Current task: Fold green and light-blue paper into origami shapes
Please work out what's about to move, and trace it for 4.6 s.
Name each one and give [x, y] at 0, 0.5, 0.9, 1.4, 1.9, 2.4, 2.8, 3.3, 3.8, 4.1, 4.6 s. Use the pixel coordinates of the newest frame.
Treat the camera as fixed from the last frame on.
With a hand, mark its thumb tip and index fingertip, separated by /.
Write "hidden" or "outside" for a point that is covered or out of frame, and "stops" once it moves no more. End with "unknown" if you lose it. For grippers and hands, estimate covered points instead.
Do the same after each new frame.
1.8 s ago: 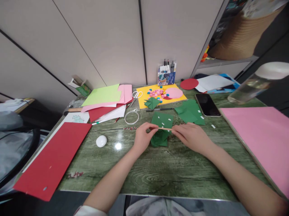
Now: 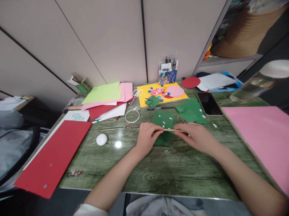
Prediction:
green origami paper rose: [163, 139] [165, 139] [165, 140] [166, 141] [166, 143] [166, 144] [167, 146] stops
left hand: [163, 131]/[162, 130] [163, 132]/[162, 131] [163, 132]/[162, 131] [162, 132]/[162, 131] [160, 132]/[160, 134] [162, 133]/[161, 136] [164, 137]/[162, 138] [164, 139]/[161, 139] [165, 139]/[162, 140] [165, 138]/[163, 139] [164, 137]/[164, 139]

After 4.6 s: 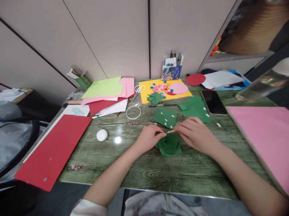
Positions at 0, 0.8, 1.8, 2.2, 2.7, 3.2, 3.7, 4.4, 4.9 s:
green origami paper rose: [169, 145] [167, 138] [171, 149] [168, 141] [166, 139] [168, 140] [168, 139] stops
thin wooden stick: [173, 131] [186, 120] [179, 132] [174, 123] [170, 127] [173, 128] [174, 129] stops
left hand: [166, 134]/[166, 136] [163, 130]/[159, 130] [173, 137]/[170, 137] [164, 130]/[163, 131] [162, 129]/[162, 125] [164, 129]/[164, 129] [164, 131]/[165, 130] [167, 132]/[167, 132] [167, 132]/[167, 131]
right hand: [180, 132]/[175, 131] [184, 124]/[181, 121] [171, 135]/[174, 138] [181, 127]/[176, 126] [179, 130]/[175, 129] [180, 131]/[175, 129] [181, 131]/[178, 130] stops

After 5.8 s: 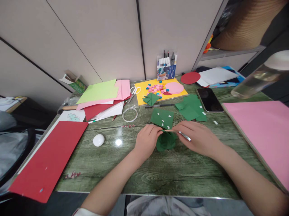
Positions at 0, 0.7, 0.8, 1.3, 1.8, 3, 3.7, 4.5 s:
thin wooden stick: [171, 130] [170, 131] [170, 131] [169, 132] [169, 133] [168, 132] [183, 121] [176, 131]
right hand: [179, 133]/[173, 131] [179, 133]/[173, 132] [180, 133]/[173, 132] [178, 133]/[172, 132] [178, 133]/[172, 134] [176, 133]/[172, 131] [186, 122]/[183, 121] [170, 135]/[180, 139]

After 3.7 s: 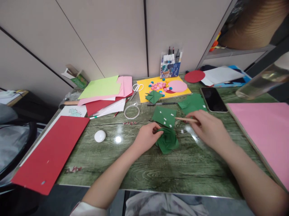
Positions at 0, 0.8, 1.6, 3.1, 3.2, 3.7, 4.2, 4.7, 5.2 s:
thin wooden stick: [186, 119] [179, 129] [176, 124] [171, 128] [171, 128] [172, 129] [173, 129] [173, 129] [170, 132]
left hand: [162, 132]/[161, 132] [165, 133]/[165, 133] [168, 133]/[165, 133] [164, 129]/[165, 128] [164, 129]/[165, 128] [164, 130]/[164, 130] [165, 130]/[163, 129] [163, 130]/[162, 131] [165, 136]/[162, 136]
right hand: [189, 121]/[186, 120] [173, 133]/[183, 137] [179, 126]/[175, 129] [177, 131]/[175, 129] [177, 131]/[175, 129] [177, 132]/[175, 130] [178, 131]/[177, 129] [177, 132]/[176, 130] [177, 133]/[175, 133]

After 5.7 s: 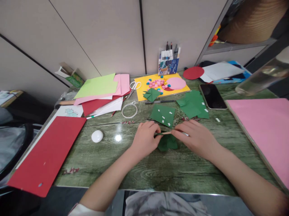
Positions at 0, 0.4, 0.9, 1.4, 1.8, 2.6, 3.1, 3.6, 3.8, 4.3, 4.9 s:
green origami paper rose: [168, 142] [168, 143] [167, 141] [167, 140] [167, 140] [166, 141] [164, 143] [166, 141] [167, 140] [173, 122] [165, 130]
thin wooden stick: [168, 133] [169, 133] [169, 132] [168, 129] [168, 129] [168, 128] [170, 123] [177, 128] [178, 127] [205, 112] [191, 115]
left hand: [160, 135]/[159, 135] [162, 137]/[160, 136] [163, 134]/[160, 134] [162, 133]/[159, 134] [161, 132]/[158, 133] [160, 132]/[157, 133] [161, 135]/[159, 133] [163, 136]/[156, 135] [164, 134]/[156, 134] [161, 127]/[165, 116] [159, 124]/[164, 124]
right hand: [178, 133]/[173, 134] [177, 133]/[174, 135] [177, 132]/[174, 132] [177, 131]/[172, 129] [178, 130]/[172, 128] [178, 129]/[170, 127] [181, 124]/[176, 122] [171, 135]/[179, 137] [171, 133]/[180, 135] [183, 116]/[186, 120] [177, 126]/[179, 129]

